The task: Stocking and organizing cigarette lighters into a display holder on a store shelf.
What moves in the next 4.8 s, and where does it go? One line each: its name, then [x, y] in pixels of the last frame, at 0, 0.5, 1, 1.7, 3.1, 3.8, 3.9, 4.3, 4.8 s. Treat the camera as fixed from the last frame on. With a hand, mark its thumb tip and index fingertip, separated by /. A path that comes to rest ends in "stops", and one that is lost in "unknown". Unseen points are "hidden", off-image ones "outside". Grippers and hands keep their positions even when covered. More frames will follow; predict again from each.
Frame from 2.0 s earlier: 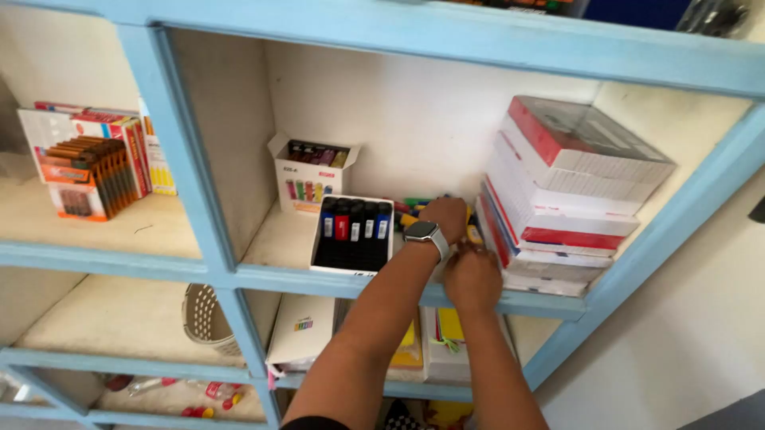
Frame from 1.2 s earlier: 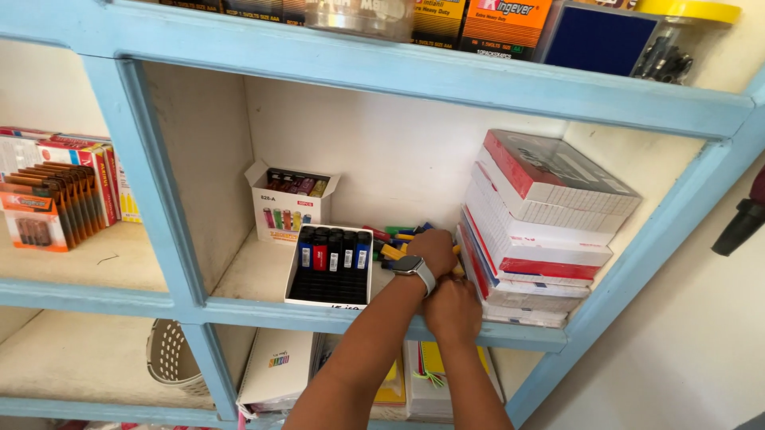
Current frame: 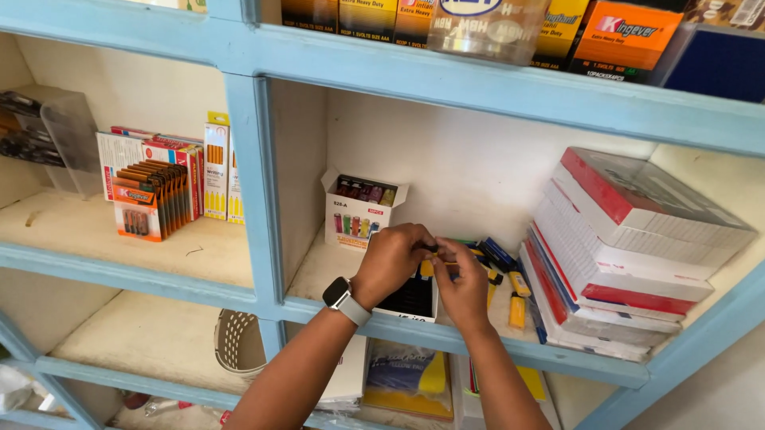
yellow lighter: [518, 311] [518, 311] [518, 311] [518, 311] [518, 311] [522, 294] [522, 292] [499, 280] [444, 260]
left hand: [429, 253]/[429, 242] [423, 256]/[424, 249] [418, 256]/[423, 249] [418, 260]/[426, 244] [465, 290]/[474, 282] [527, 301]/[511, 298] [524, 301]/[508, 303] [492, 293]/[486, 280] [436, 254]/[442, 241]
right hand: [432, 260]/[438, 238] [429, 261]/[434, 248] [429, 261]/[433, 247] [431, 260]/[431, 244] [535, 296]/[530, 280] [536, 298]/[537, 282] [534, 298]/[534, 283] [504, 284]/[528, 265] [454, 258]/[462, 239]

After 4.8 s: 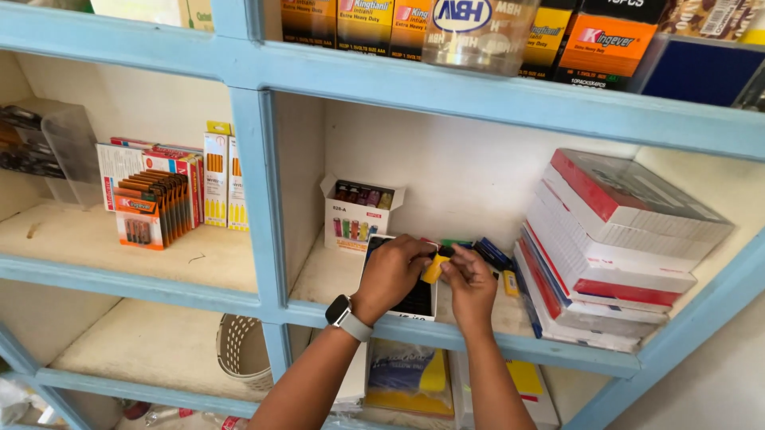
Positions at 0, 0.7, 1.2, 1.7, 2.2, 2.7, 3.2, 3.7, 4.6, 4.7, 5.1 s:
left hand: [427, 261]/[433, 248] [415, 263]/[424, 257] [421, 265]/[425, 256] [422, 266]/[428, 250] [426, 273]/[426, 251] [426, 274]/[427, 251] [425, 274]/[426, 250] [421, 273]/[426, 255] [503, 248]/[501, 246] [505, 243]/[502, 243] [507, 249]/[503, 249]
right hand: [445, 264]/[452, 245] [429, 269]/[433, 255] [430, 268]/[432, 255] [433, 266]/[435, 253] [433, 269]/[435, 252] [433, 270]/[435, 251] [433, 270]/[434, 250] [510, 277]/[507, 258] [519, 288]/[516, 272] stops

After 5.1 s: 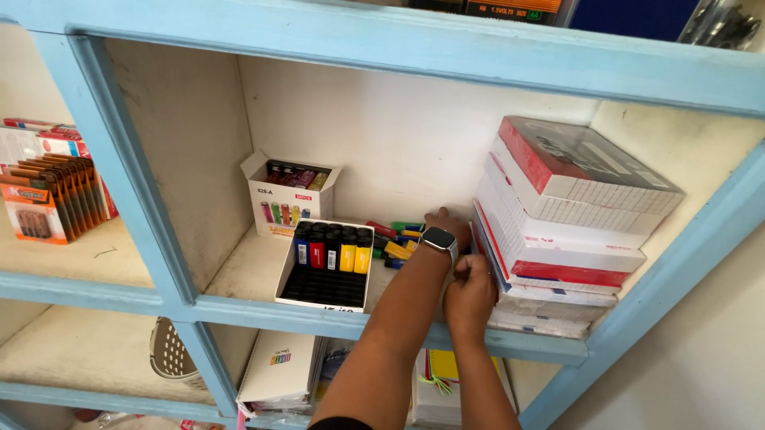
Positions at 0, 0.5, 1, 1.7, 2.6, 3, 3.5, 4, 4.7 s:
left hand: [465, 235]/[463, 234] [451, 236]/[460, 223] [307, 243]/[312, 218] [295, 252]/[298, 234] [289, 252]/[298, 230] [288, 251]/[296, 231] [287, 253]/[295, 231] [288, 250]/[290, 235] [440, 232]/[439, 229]
right hand: [464, 276]/[462, 267] [460, 270]/[462, 268] [364, 270]/[363, 259] [325, 287]/[318, 242] [321, 289]/[314, 239] [319, 290]/[314, 238] [320, 292]/[313, 241] [421, 267]/[417, 243] [456, 268]/[471, 241]

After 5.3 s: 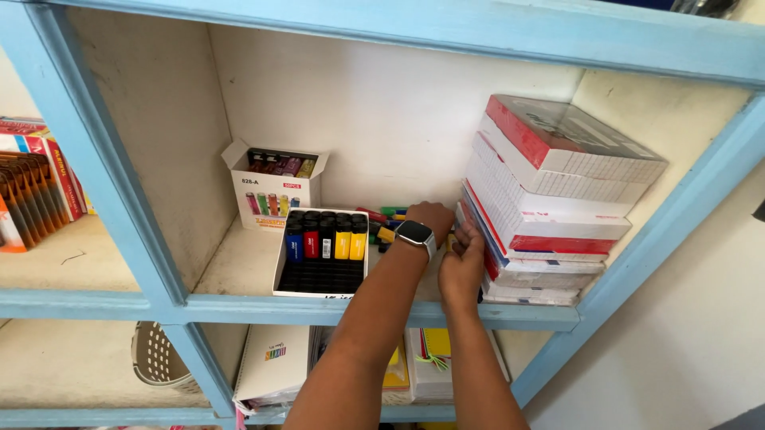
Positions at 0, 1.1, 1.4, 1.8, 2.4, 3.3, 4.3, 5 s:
left hand: [441, 228]/[442, 225] [323, 255]/[322, 225] [312, 245]/[310, 228] [315, 246]/[314, 228] [313, 251]/[312, 237] [310, 251]/[314, 234] [313, 251]/[316, 229] [385, 216]/[394, 208]
right hand: [453, 250]/[465, 222] [336, 270]/[339, 228] [338, 262]/[330, 228] [336, 269]/[334, 235] [337, 271]/[335, 239] [339, 274]/[332, 239] [335, 276]/[329, 245] [429, 264]/[423, 248]

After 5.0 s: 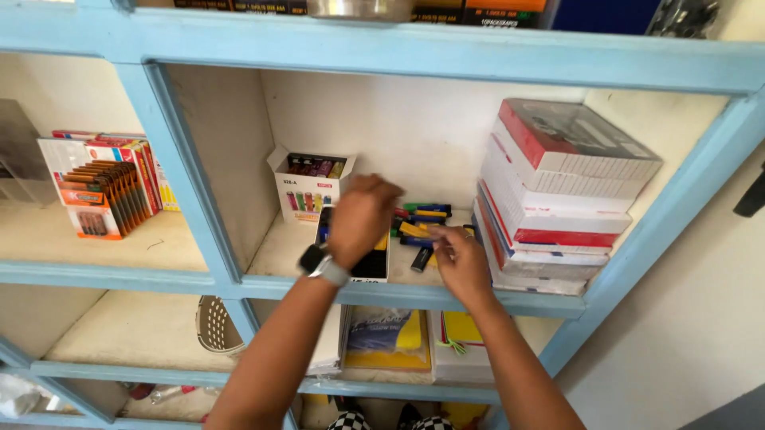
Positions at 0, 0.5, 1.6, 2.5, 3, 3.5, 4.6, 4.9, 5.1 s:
blue lighter: [434, 208] hidden hidden [372, 237] [359, 241] stops
left hand: [392, 199]/[400, 192] [424, 192]/[422, 193] [440, 196]/[436, 193] [366, 223]/[371, 205] [353, 234]/[356, 224] [353, 235]/[356, 224] [346, 233]/[352, 218] stops
right hand: [435, 244]/[429, 229] [455, 209]/[458, 192] [448, 211]/[456, 186] [381, 231]/[385, 205] [367, 234]/[369, 221] [369, 233]/[371, 223] [375, 231]/[365, 220] stops

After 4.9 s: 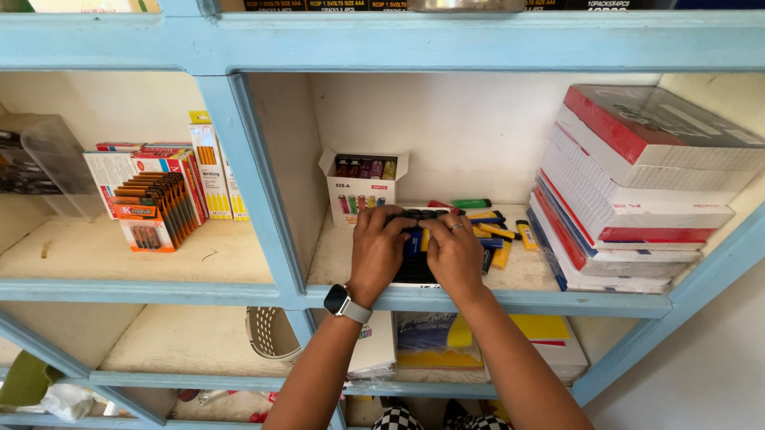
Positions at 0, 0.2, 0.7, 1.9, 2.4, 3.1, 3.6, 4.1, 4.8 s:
blue lighter: [412, 240] [412, 240] [412, 239] [395, 243] [395, 243] [395, 243] hidden hidden hidden
green lighter: [472, 203] [472, 203] [472, 203] hidden hidden [525, 191] [446, 251] [416, 246] [416, 250]
left hand: [405, 237]/[412, 222] [402, 237]/[412, 221] [401, 236]/[412, 219] [488, 210]/[482, 202] [486, 210]/[482, 199] [525, 202]/[528, 184] [447, 239]/[447, 217] [414, 240]/[413, 227] [413, 241]/[416, 231]
right hand: [435, 234]/[423, 222] [436, 236]/[423, 222] [444, 223]/[435, 210] [505, 223]/[507, 206] [507, 222]/[508, 205] [525, 220]/[545, 188] [452, 244]/[459, 216] [430, 236]/[428, 228] [430, 239]/[430, 231]

